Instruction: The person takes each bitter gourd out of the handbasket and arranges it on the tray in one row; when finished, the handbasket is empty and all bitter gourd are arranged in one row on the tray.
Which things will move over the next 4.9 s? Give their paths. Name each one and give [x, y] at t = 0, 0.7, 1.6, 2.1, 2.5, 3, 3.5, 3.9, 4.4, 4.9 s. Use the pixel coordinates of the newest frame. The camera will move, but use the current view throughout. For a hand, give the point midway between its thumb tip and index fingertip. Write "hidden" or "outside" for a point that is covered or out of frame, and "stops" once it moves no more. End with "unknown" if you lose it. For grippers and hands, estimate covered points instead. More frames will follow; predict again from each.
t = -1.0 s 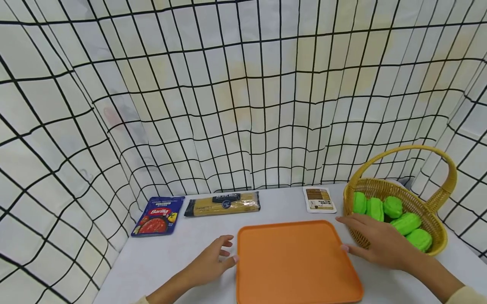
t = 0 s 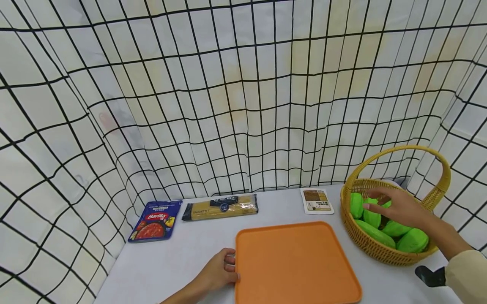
right hand: [354, 199] [367, 191] [369, 192] [370, 195] unknown

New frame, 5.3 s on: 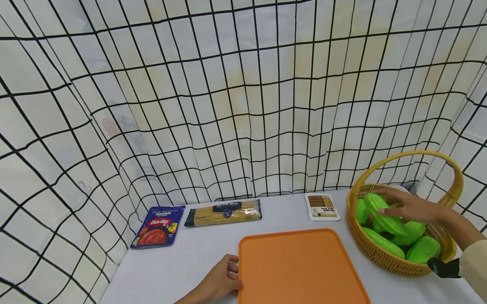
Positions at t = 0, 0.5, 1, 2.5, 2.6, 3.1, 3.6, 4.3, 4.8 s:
green bitter gourd: [384, 214] [380, 227] [371, 237] [324, 266] [321, 268] [308, 266] [295, 264] [277, 256] [268, 252]
right hand: [365, 200] [358, 211] [349, 222] [302, 249] [300, 250] [288, 248] [276, 245] [262, 241] [255, 238]

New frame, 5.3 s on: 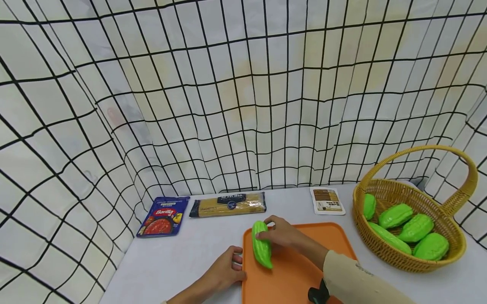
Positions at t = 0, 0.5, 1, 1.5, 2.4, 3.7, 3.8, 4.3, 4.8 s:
green bitter gourd: [262, 244] [256, 244] stops
right hand: [250, 229] [245, 229] [242, 231] [241, 230] [259, 225] [323, 229] [328, 229] [352, 214] [362, 202]

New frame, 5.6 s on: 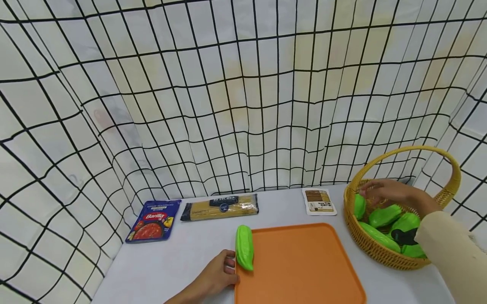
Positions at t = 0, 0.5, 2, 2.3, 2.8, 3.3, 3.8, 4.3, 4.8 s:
green bitter gourd: [359, 206] [359, 206] [363, 200] [367, 197] [374, 198] [381, 202] [381, 209] [383, 229] [358, 246]
right hand: [350, 190] [350, 191] [347, 192] [353, 187] [360, 186] [369, 187] [369, 193] [366, 210] [341, 227]

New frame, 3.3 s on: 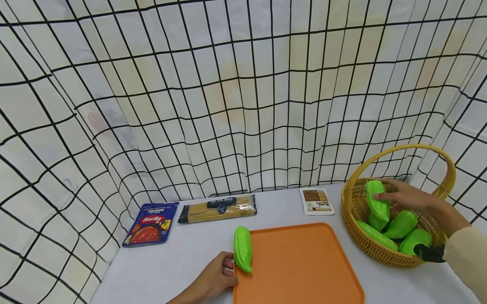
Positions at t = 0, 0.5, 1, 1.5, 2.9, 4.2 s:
green bitter gourd: [377, 201] [378, 208] [381, 229] [356, 246] [293, 248] [275, 248]
right hand: [366, 186] [366, 192] [363, 209] [338, 226] [276, 232] [261, 236]

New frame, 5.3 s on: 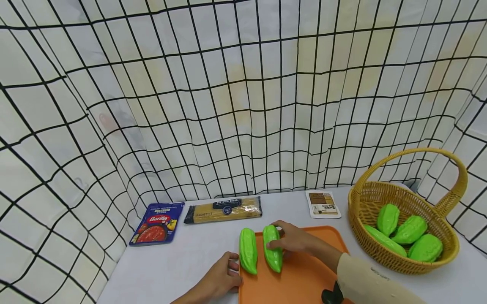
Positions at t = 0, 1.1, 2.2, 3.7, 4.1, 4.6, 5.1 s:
right hand: [259, 235] [253, 235] [259, 232] [356, 212] [361, 195] [368, 190] [367, 197]

